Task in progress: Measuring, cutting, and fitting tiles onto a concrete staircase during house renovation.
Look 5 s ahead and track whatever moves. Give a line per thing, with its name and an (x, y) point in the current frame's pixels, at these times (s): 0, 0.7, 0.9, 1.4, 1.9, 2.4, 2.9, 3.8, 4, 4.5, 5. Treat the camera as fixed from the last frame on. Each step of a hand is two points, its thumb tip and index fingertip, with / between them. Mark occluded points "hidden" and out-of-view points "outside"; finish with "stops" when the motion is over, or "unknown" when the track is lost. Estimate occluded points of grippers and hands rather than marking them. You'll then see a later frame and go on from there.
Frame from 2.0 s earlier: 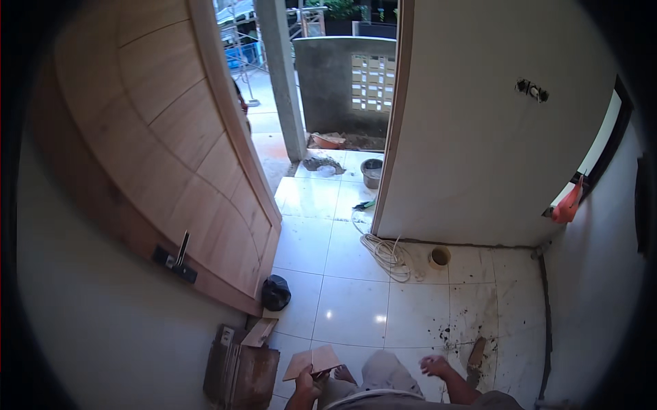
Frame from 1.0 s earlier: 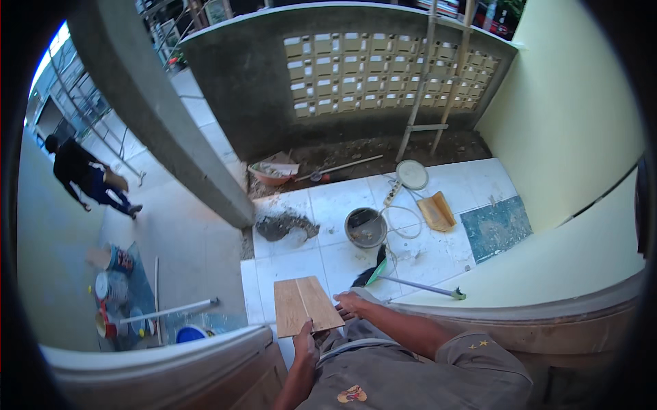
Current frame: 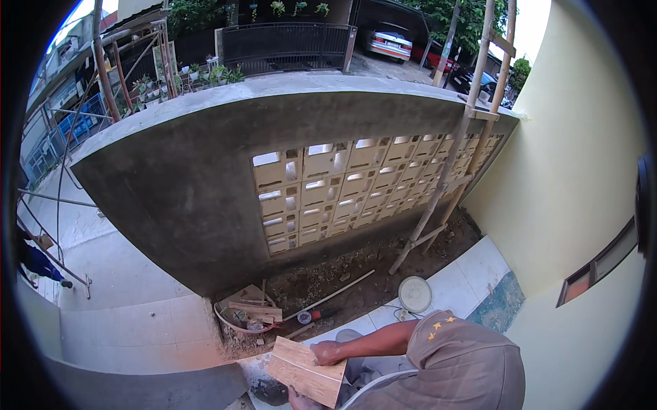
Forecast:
wood-patterned ceramic tile: (306, 371) (298, 355) (291, 357) (279, 362) stops
red angle grinder: (312, 316) (312, 316) (312, 316) (312, 316) (311, 316) (313, 314) (300, 335) (299, 341) (299, 341) (287, 343) (251, 355)
left hand: (288, 385)/(303, 379) (309, 361)/(311, 364) (301, 361)/(302, 365) (293, 364)/(292, 371) (298, 364)/(293, 371) (297, 362)/(290, 370) (295, 346)/(293, 337) (299, 348)/(298, 342) (299, 349)/(297, 343) (291, 352)/(289, 347) (293, 365)/(287, 375)
right hand: (313, 366)/(315, 354) (300, 342)/(296, 336) (293, 344)/(287, 339) (283, 349)/(277, 344) (320, 320)/(314, 313) (324, 317)/(315, 307) (315, 337)/(302, 334) (313, 346)/(307, 344) (313, 347)/(306, 344) (301, 347)/(293, 344) (265, 358)/(259, 354)

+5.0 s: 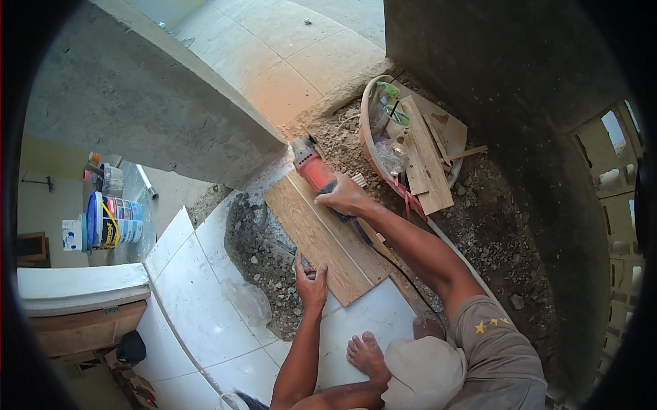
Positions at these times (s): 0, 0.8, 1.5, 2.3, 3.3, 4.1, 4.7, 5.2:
red angle grinder: (315, 171) (302, 168) (301, 170) (302, 172) (306, 176) (309, 179) (306, 174) (306, 174)
right hand: (319, 202)/(328, 186) (303, 196)/(317, 189) (305, 199)/(318, 192) (304, 200)/(320, 194) (305, 204)/(321, 199) (308, 208)/(324, 203) (306, 202)/(319, 197) (305, 203)/(319, 197)

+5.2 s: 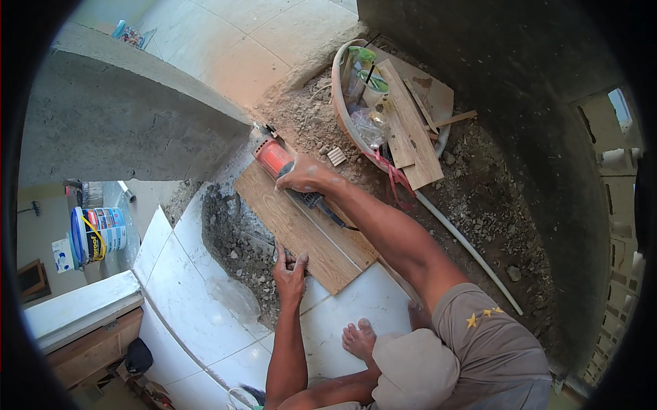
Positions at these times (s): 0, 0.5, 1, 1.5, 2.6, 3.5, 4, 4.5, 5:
red angle grinder: (273, 158) (278, 163) (275, 159) (275, 161) (276, 162) (279, 167) (281, 170) (282, 172) (287, 175)
right hand: (278, 188)/(294, 179) (282, 195)/(301, 186) (281, 190)/(298, 182) (283, 194)/(301, 184) (282, 193)/(299, 184) (285, 197)/(303, 189) (288, 201)/(305, 192) (291, 204)/(305, 192) (295, 208)/(310, 196)

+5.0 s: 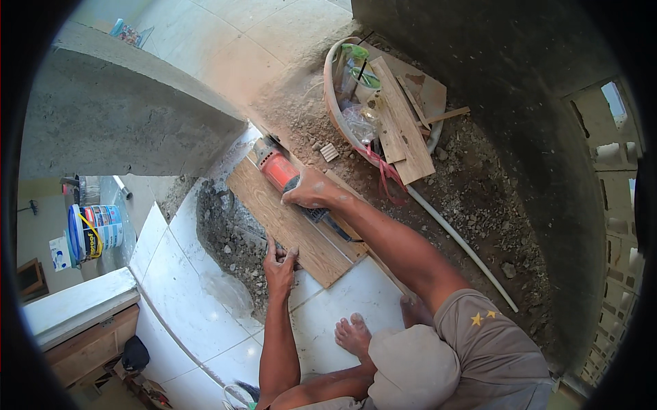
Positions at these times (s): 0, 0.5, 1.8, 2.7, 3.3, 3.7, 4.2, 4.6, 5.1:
red angle grinder: (279, 170) (282, 173) (289, 182) (294, 186) (296, 189) (298, 191) (294, 185) (270, 161) (296, 188)
right hand: (287, 202)/(302, 191) (290, 206)/(304, 194) (297, 214)/(311, 202) (303, 219)/(316, 210) (305, 223)/(319, 212) (308, 226)/(321, 213) (300, 218)/(314, 207) (278, 192)/(293, 182) (305, 220)/(316, 209)

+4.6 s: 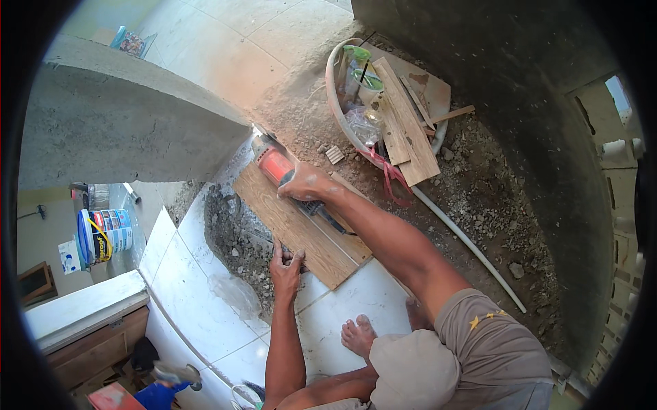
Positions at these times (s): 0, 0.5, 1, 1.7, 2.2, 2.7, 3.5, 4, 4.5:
red angle grinder: (275, 165) (302, 191) (306, 196) (312, 200) (315, 202) (318, 202) (326, 207) (329, 209) (332, 212)
right hand: (284, 196)/(299, 185) (310, 224)/(322, 211) (317, 229)/(328, 216) (321, 234)/(335, 218) (325, 237)/(337, 219) (329, 236)/(340, 216) (335, 241)/(344, 225) (341, 244)/(345, 225) (343, 246)/(351, 231)

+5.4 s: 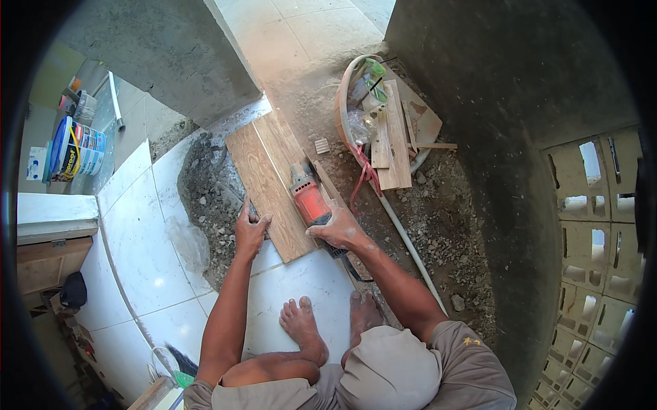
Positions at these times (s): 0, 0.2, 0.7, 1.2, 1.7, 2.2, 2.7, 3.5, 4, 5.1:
red angle grinder: (310, 200) (311, 201) (306, 192) (286, 156) (278, 140) (280, 143) (275, 137) (296, 178) (303, 191) (305, 200)
right hand: (310, 231)/(321, 217) (311, 233)/(323, 218) (306, 225)/(316, 214) (283, 186)/(294, 179) (276, 170)/(290, 164) (277, 172)/(288, 166) (273, 165)/(289, 159) (295, 211)/(310, 195) (302, 224)/(315, 209) (306, 233)/(318, 219)

